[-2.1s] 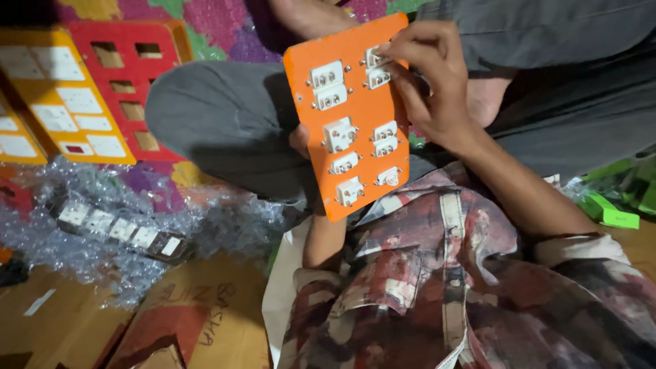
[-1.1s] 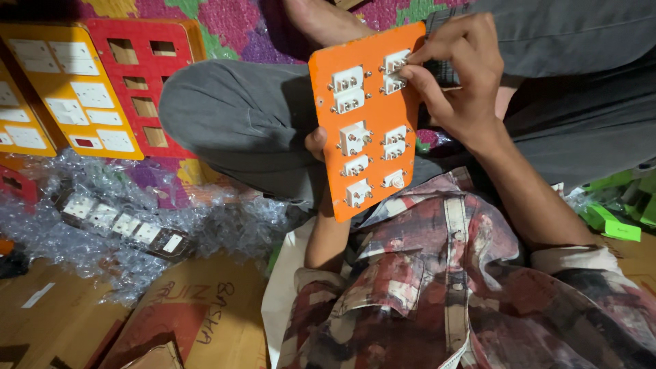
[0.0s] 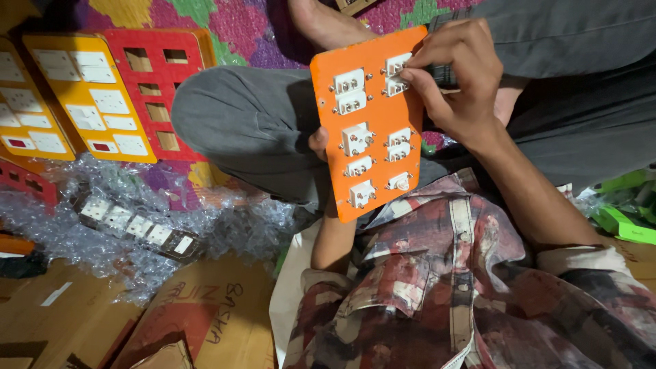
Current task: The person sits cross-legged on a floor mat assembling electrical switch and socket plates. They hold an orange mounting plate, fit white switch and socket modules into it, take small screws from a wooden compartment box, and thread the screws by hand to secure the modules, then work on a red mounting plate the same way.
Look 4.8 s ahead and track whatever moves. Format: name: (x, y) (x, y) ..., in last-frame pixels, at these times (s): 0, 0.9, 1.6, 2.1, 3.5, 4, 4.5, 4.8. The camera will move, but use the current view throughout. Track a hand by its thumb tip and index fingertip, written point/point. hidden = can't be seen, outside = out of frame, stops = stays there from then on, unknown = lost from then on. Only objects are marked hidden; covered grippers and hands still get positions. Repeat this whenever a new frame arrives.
orange switch plate with white modules: (370, 121) (371, 123) (393, 119) (366, 127) (448, 21) (455, 46) outside outside
left hand: (317, 131)/(365, 103) (323, 131)/(367, 97) (348, 128)/(386, 90) (329, 132)/(363, 92) (377, 87)/(307, 39) (297, 96)/(361, 50) (386, 71)/(377, 25) (401, 61)/(396, 40)
right hand: (404, 67)/(417, 61) (401, 74)/(424, 57) (419, 68)/(430, 56) (396, 77)/(415, 66) (496, 72)/(508, 53) (558, 41)/(532, 49) outside (510, 36)/outside

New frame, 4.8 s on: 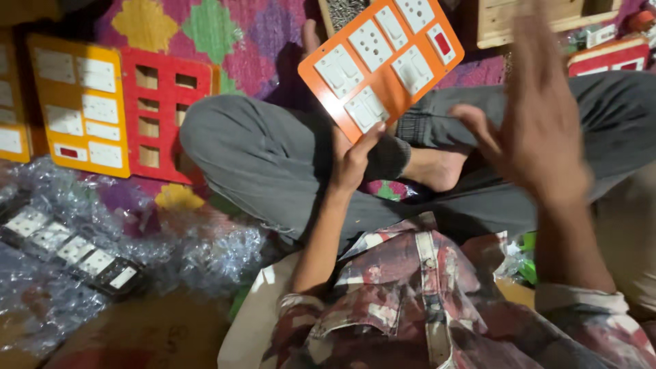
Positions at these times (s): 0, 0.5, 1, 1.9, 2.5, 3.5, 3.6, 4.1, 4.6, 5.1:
orange switch plate with white modules: (381, 64) (391, 68) (375, 61) (402, 132) (402, 118) (401, 129) (405, 129) (407, 128) (410, 132) (414, 128)
left hand: (380, 124)/(377, 109) (377, 129)/(360, 99) (368, 127)/(343, 95) (285, 100)/(351, 47) (306, 132)/(335, 114) (340, 134)/(364, 112) (344, 135)/(368, 112) (352, 140)/(371, 112) (353, 139)/(375, 115) (361, 142)/(384, 118)
right hand: (466, 112)/(523, 22) (399, 105)/(414, 39) (401, 141)/(422, 91) (437, 76)/(431, 73) (448, 144)/(441, 134) (436, 155)/(456, 124) (468, 147)/(495, 113) (439, 156)/(458, 134) (456, 162)/(462, 146) (421, 186)/(437, 148)

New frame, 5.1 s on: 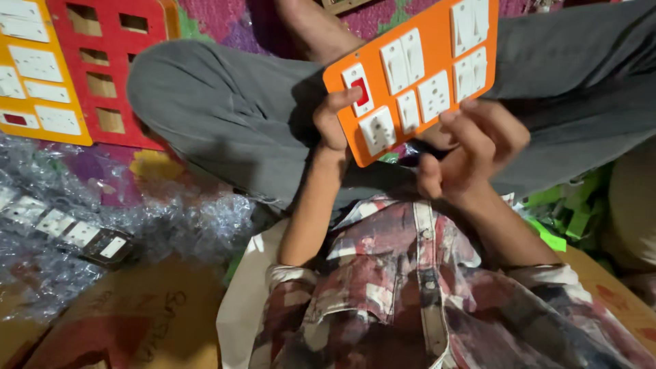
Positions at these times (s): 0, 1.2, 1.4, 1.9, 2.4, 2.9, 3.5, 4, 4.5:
orange switch plate with white modules: (414, 74) (411, 79) (410, 79) (407, 77) (396, 75) (357, 71) (310, 60) (321, 55) (316, 64)
left hand: (351, 93)/(379, 62) (352, 98)/(375, 61) (351, 100)/(373, 63) (348, 106)/(374, 64) (342, 101)/(352, 66) (304, 82)/(331, 50) (251, 75)/(278, 43) (254, 63)/(282, 30) (249, 72)/(283, 41)
right hand: (419, 148)/(440, 101) (456, 92)/(469, 68) (493, 65)/(510, 33) (489, 104)/(540, 67) (486, 78)/(496, 69) (435, 107)/(459, 72) (413, 107)/(429, 62) (549, 72)/(553, 12) outside

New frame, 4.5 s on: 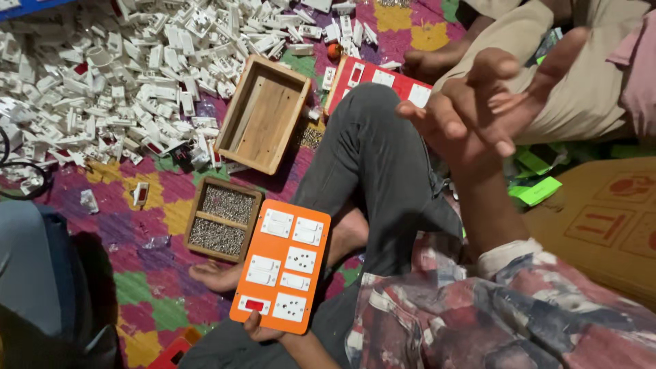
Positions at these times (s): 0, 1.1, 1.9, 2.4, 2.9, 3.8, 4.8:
orange switch plate with white modules: (281, 266) (301, 253) (285, 215) (267, 174) (248, 128) (232, 125) (221, 192)
wooden back box with orange sides: (263, 115) (263, 115) (263, 115) (263, 115) hidden hidden (236, 135)
left hand: (251, 314)/(255, 277) (263, 297)/(264, 269) (273, 243)/(276, 226) (287, 164)/(246, 166) (312, 159)/(252, 151) (306, 152)/(248, 141) (288, 118)/(245, 101)
right hand: (578, 27)/(507, 75) (301, 174)/(298, 156) (288, 151)/(279, 138) unknown

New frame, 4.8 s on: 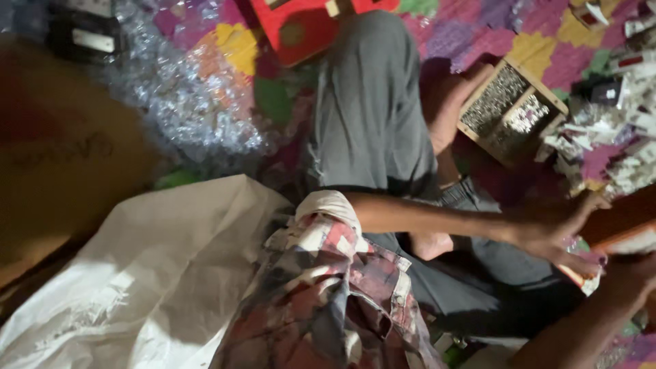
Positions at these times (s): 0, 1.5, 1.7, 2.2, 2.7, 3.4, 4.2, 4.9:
orange switch plate with white modules: (636, 236) hidden hidden hidden outside stops
wooden back box with orange sides: (623, 217) hidden hidden hidden outside stops
red cut-out plate on wooden box: (313, 21) (313, 21) (316, 22) (304, 17) (262, 6) (438, 213) (424, 241) (427, 242)
left hand: (597, 262)/(614, 206) outside (291, 15)/(267, 5) (276, 16)/(272, 20) (221, 61)/(222, 46) (379, 156)/(392, 137) (385, 188)/(387, 173) (393, 189)/(393, 173)
right hand: outside/(625, 216) (607, 216)/(583, 201) (604, 216)/(582, 204) (585, 213)/(573, 201) (562, 211)/(548, 206) (543, 196)/(529, 184) (512, 216)/(494, 195) (555, 249)/(549, 210)

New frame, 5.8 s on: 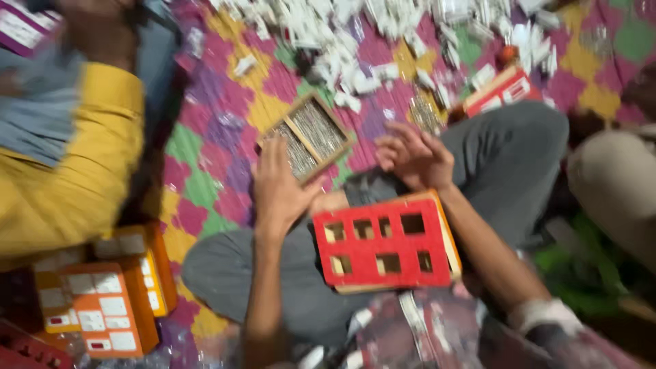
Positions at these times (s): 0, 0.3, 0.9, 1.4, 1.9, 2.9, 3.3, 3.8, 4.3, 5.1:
left hand: (323, 185)/(289, 146) (313, 177)/(297, 116) (290, 172)/(279, 109) (287, 170)/(279, 111) (332, 155)/(307, 104) (352, 208)/(346, 192) (361, 188)/(334, 150) (511, 175)/(509, 64) (453, 266)/(414, 258) (472, 293)/(448, 245)
right hand: (427, 132)/(386, 125) (424, 133)/(386, 125) (409, 136)/(375, 128) (409, 134)/(376, 126) (408, 134)/(374, 125) (416, 133)/(381, 126) (419, 127)/(385, 121) (421, 123)/(387, 118) (409, 133)/(377, 125) (403, 126)/(374, 120)

